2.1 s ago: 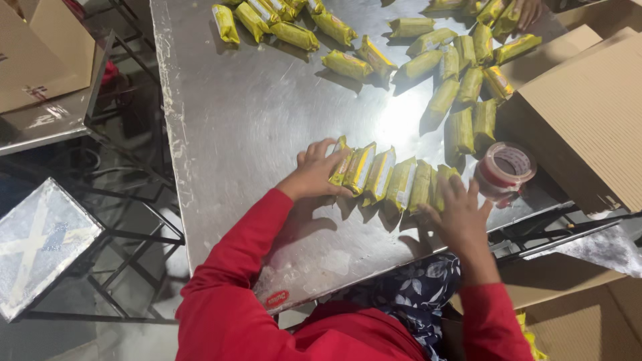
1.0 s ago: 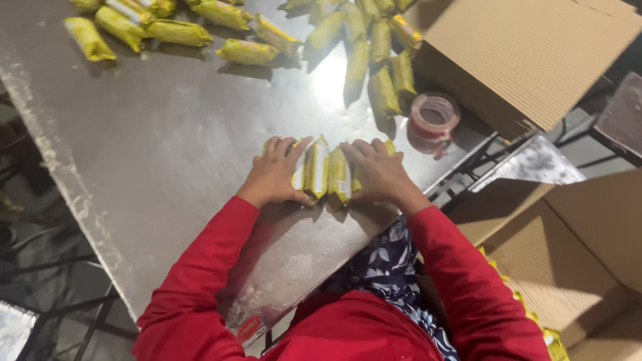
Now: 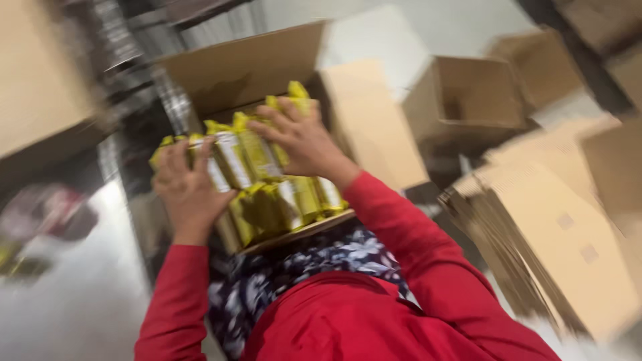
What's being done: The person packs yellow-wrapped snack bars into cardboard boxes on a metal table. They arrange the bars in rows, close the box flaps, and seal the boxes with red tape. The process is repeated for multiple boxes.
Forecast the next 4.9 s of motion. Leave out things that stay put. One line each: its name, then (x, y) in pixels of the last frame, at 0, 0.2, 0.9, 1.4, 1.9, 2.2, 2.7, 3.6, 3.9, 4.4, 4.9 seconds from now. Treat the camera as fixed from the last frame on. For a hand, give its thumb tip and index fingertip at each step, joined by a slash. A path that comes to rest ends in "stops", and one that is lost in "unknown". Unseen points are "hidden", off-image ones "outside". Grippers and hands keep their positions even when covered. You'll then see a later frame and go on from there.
row of yellow snack bars: (239, 150) (263, 132) (277, 148) (272, 155) (276, 162) (280, 166) stops
yellow snack bar: outside outside outside outside outside outside outside (9, 356) (26, 350) (46, 355) (49, 349)
yellow snack bar: outside outside outside outside outside outside (28, 255) (68, 294) (71, 307) (73, 320) (75, 310)
yellow snack bar: outside outside outside outside outside outside outside outside outside (77, 290) (79, 279)
left hand: (237, 192)/(211, 141) (258, 169)/(242, 121) (272, 180)/(253, 133) (281, 169)/(263, 140) (251, 165)/(235, 132) (10, 167)/outside outside outside (56, 342)/(23, 338) (91, 344)/(43, 331) outside
right hand: (271, 172)/(247, 121) (298, 155)/(279, 113) (306, 170)/(290, 122) (283, 160)/(280, 134) (273, 170)/(264, 146) (261, 185)/(252, 164) (263, 186)/(252, 166) (96, 322)/(62, 295) (14, 302)/outside (98, 328)/(69, 306) (104, 325)/(69, 309)

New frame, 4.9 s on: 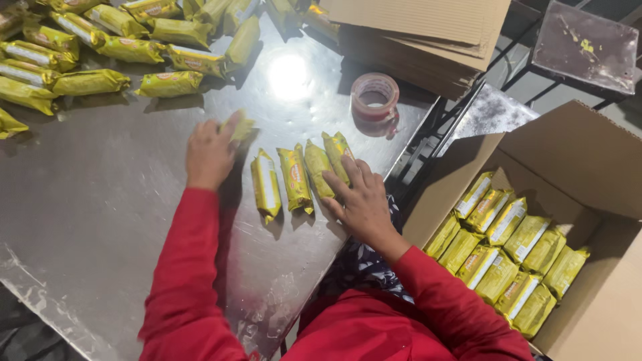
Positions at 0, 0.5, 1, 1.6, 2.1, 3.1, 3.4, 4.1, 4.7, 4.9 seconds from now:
yellow snack bar: (266, 185) (292, 180) (284, 176) (284, 176) (281, 175) (281, 184) (331, 178) (519, 187) (506, 185) (516, 185)
yellow snack bar: (295, 178) (311, 173) (304, 166) (304, 166) (302, 165) (301, 174) (356, 171) (542, 198) (528, 195) (538, 196)
yellow snack bar: (320, 171) (334, 166) (328, 161) (326, 160) (324, 156) (320, 163) (379, 158) (559, 209) (545, 207) (554, 207)
yellow snack bar: (340, 157) (355, 156) (349, 148) (347, 147) (341, 144) (342, 150) (416, 148) (597, 225) (576, 222) (587, 224)
yellow snack bar: (231, 130) (271, 188) (261, 184) (261, 184) (255, 173) (261, 189) (307, 173) (504, 173) (493, 172) (504, 172)
yellow snack bar: (170, 84) (170, 84) (167, 87) (233, 174) (234, 191) (239, 205) (285, 175) (490, 161) (476, 161) (488, 162)
left hand: (235, 145)/(237, 117) (282, 191)/(264, 158) (168, 96)/(161, 71) (243, 171)/(218, 146) (271, 210)/(255, 146) (278, 217)/(265, 161) (320, 206)/(320, 150) (489, 204)/(514, 170) (486, 202)/(490, 173) (507, 214)/(508, 178)
right hand: (326, 199)/(327, 170) (329, 197)/(339, 166) (327, 194)/(335, 163) (320, 198)/(331, 160) (322, 198)/(305, 138) (318, 203)/(302, 142) (364, 194)/(369, 144) (523, 221)/(573, 192) (513, 211)/(542, 201) (524, 207)/(558, 191)

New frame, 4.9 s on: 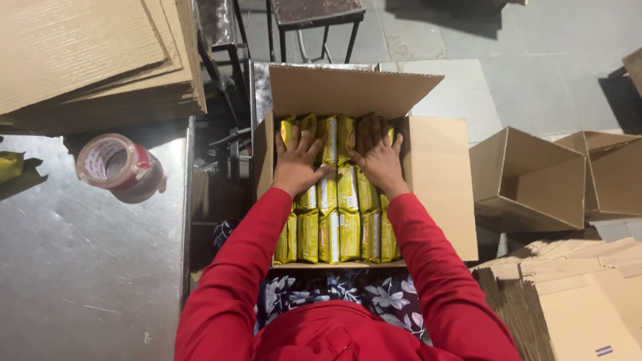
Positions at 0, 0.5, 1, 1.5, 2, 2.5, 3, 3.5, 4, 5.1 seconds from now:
cardboard box with striped flap edges: (339, 191) (339, 191) (339, 191) (339, 191) (339, 191) (339, 191) (339, 191) (344, 189) (342, 192) (349, 128)
corrugated cardboard sheet: (72, 45) (72, 45) (64, 21) (56, 29) (301, 250) (352, 215) (343, 211) (324, 233) stops
left hand: (335, 168)/(321, 136) (333, 167)/(327, 132) (182, 72)/(157, 48) (123, 46)/(133, 32) (349, 272)/(365, 247) (381, 260)/(386, 251) (392, 242)/(392, 220) (385, 249)/(387, 221) (339, 272)/(347, 261) (294, 236)/(298, 238)
right hand: (348, 151)/(363, 122) (338, 160)/(346, 152) (338, 162)/(342, 140) (341, 161)/(345, 140) (411, 142)/(382, 132) (402, 160)/(417, 142) (364, 161)/(371, 130) (336, 97)/(350, 67) (320, 190)/(326, 160) (324, 122)/(329, 94)

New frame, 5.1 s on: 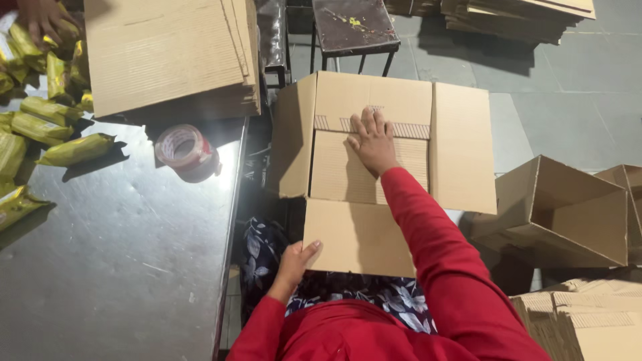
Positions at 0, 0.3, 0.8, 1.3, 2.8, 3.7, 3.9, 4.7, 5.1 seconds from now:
cardboard box with striped flap edges: (371, 145) (366, 178) (366, 182) (371, 186) (367, 179) (365, 179) (372, 181) (373, 181) (368, 176)
roll of red tape: (183, 149) (183, 149) (183, 149) (183, 149) (183, 149) (183, 149) (162, 157) (167, 200) (327, 179)
left hand: (316, 245)/(320, 248) (293, 237)/(317, 232) (302, 256)/(308, 263) (280, 231)/(286, 224) (335, 237)/(355, 214) (377, 251)/(386, 232) (375, 250)/(385, 233) (375, 246)/(383, 227) (365, 251)/(376, 231)
right hand: (348, 141)/(354, 116) (349, 167)/(349, 157) (348, 183)/(351, 158) (354, 183)/(356, 161) (369, 178)/(392, 156) (223, 192)/(214, 159) (166, 197)/(150, 162) (166, 228)/(158, 210) (334, 204)/(350, 182)

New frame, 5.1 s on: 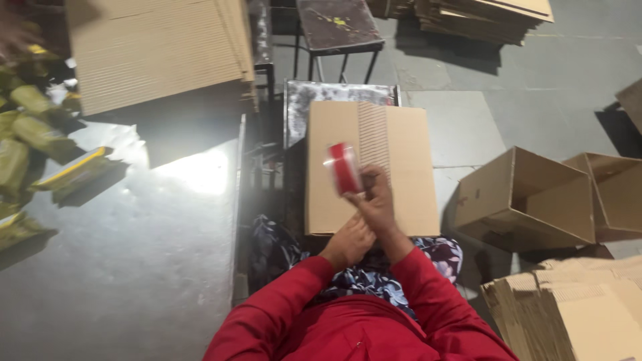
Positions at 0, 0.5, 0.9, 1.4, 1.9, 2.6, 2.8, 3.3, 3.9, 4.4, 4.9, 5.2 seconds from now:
roll of red tape: (343, 168) (383, 181) (377, 178) (376, 183) (374, 182) (375, 177) (376, 180) (370, 160) (365, 165) (372, 153) (371, 142) (373, 142)
left hand: (370, 241)/(380, 222) (368, 239)/(383, 217) (385, 230)/(387, 213) (392, 157)/(390, 157) (399, 157)/(400, 150) (379, 155)/(370, 148) (383, 155)/(378, 152) (374, 108)/(368, 109) (347, 126)/(340, 130) (347, 107)/(346, 107) (373, 205)/(371, 192) (355, 245)/(359, 232)
right hand: (345, 194)/(362, 173) (395, 179)/(390, 175) (387, 185)/(385, 177) (385, 194)/(386, 185) (382, 194)/(381, 187) (383, 192)/(384, 183) (386, 189)/(385, 183) (378, 169)/(382, 163) (376, 163)/(382, 154) (375, 164)/(380, 156) (373, 159)/(379, 154) (378, 158)/(382, 155)

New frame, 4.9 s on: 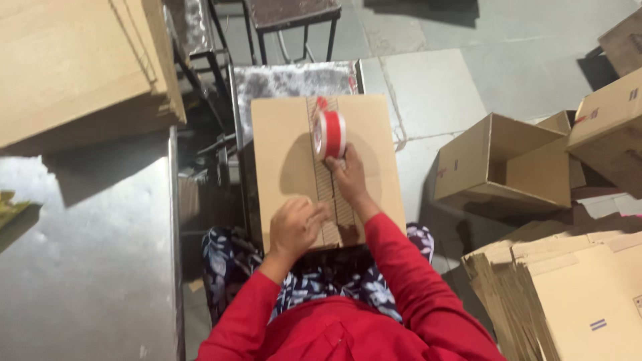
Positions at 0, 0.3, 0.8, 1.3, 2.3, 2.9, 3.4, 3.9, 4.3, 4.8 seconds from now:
cardboard box with striped flap edges: (327, 170) (326, 174) (322, 171) (324, 151) (311, 149) stops
roll of red tape: (329, 134) (329, 140) (346, 267) (335, 236) (327, 226) (329, 238) (323, 242) (309, 253) stops
left hand: (326, 217)/(323, 203) (314, 256)/(317, 242) (315, 252)/(325, 231) (321, 224)/(320, 203) (331, 227)/(313, 216) (323, 214)/(322, 217) (322, 216)/(321, 216) (310, 234)/(308, 227) (317, 249)/(316, 246) (314, 268)/(311, 263)
right hand: (329, 159)/(335, 151) (331, 160)/(336, 155) (350, 257)/(346, 258) (333, 213)/(344, 231) (336, 244)/(331, 235) (331, 228)/(325, 222) (329, 220)/(329, 220) (334, 234)/(335, 232) (327, 230)/(321, 222) (324, 250)/(317, 233)

